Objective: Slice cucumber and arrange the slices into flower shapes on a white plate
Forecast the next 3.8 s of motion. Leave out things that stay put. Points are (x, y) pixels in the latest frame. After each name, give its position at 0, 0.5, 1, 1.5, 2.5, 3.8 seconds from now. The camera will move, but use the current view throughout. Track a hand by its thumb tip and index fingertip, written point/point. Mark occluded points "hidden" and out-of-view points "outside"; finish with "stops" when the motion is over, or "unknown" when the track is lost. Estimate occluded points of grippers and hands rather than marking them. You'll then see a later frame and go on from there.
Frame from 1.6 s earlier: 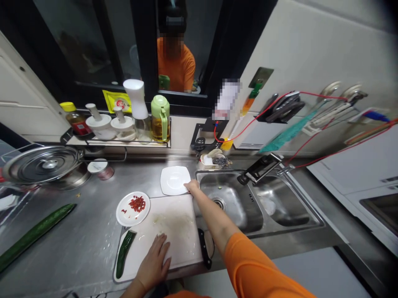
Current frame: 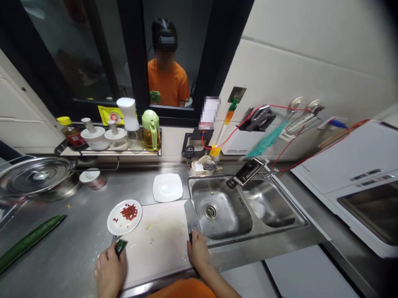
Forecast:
black-handled kitchen knife: (191, 225) (195, 222) (186, 231) (186, 232) (180, 216) (185, 219)
short cucumber piece: (117, 255) (153, 245) (165, 242) (167, 240) (165, 234) (165, 233)
left hand: (122, 250)/(117, 244) (153, 244)/(153, 236) (166, 242)/(165, 235) stops
right hand: (192, 243)/(192, 232) (198, 243)/(195, 233) (185, 246)/(181, 243) (184, 246)/(182, 243) (185, 247)/(179, 242) (190, 259)/(182, 255)

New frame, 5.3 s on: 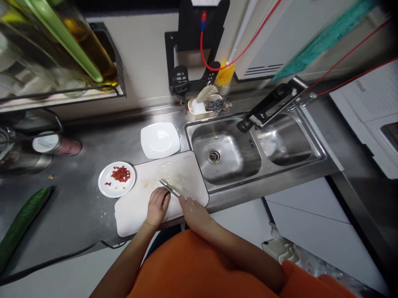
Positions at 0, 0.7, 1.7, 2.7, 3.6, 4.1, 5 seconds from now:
black-handled kitchen knife: (173, 190) (170, 187) (179, 197) (178, 195) (172, 189) (169, 187) (178, 195)
right hand: (188, 204)/(182, 201) (183, 200)/(179, 198) (196, 212)/(189, 211) (194, 210)/(188, 207) (187, 203)/(182, 201) (184, 199)/(179, 199) (195, 211)/(189, 209)

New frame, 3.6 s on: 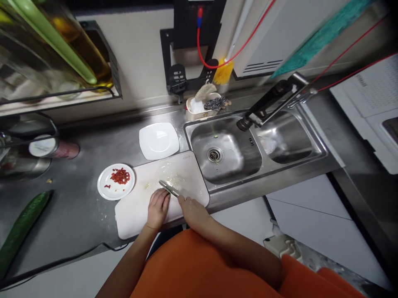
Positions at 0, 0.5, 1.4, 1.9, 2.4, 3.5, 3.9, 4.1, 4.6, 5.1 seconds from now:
black-handled kitchen knife: (172, 190) (169, 188) (178, 196) (177, 195) (174, 192) (171, 185) (174, 188) (175, 193) stops
right hand: (187, 204)/(182, 202) (184, 200)/(180, 200) (196, 212)/(190, 210) (195, 210)/(188, 209) (191, 206)/(185, 205) (189, 199)/(181, 194) (192, 202)/(185, 198) (193, 208)/(186, 205) stops

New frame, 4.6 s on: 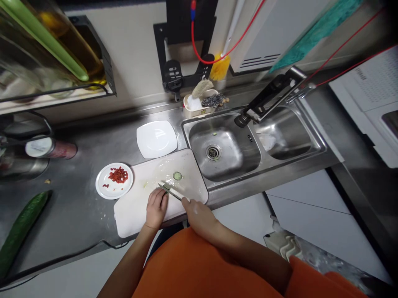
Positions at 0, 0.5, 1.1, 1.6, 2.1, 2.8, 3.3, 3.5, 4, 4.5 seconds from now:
black-handled kitchen knife: (174, 192) (173, 191) (170, 188) (167, 185) (168, 184) (176, 193) (175, 192) (174, 192) (171, 189) (168, 186)
right hand: (192, 206)/(186, 205) (191, 205)/(185, 204) (187, 201)/(181, 201) (183, 198)/(178, 198) (184, 196)/(178, 194) (194, 208)/(188, 208) (193, 206)/(187, 206) (192, 205)/(186, 205) (189, 203)/(183, 202) (184, 199)/(178, 198)

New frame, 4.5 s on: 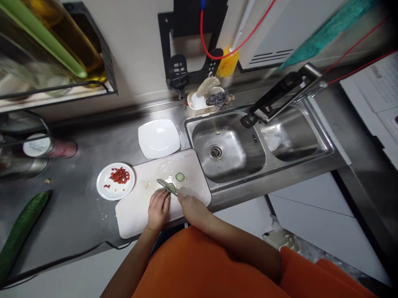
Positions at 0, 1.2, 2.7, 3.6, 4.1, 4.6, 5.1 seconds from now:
black-handled kitchen knife: (170, 188) (176, 194) (173, 192) (168, 187) (175, 192) stops
right hand: (187, 201)/(181, 201) (193, 208)/(187, 206) (191, 206)/(185, 205) (184, 199)/(179, 199) (193, 207)/(186, 203) (195, 211)/(189, 210) (194, 210)/(187, 209)

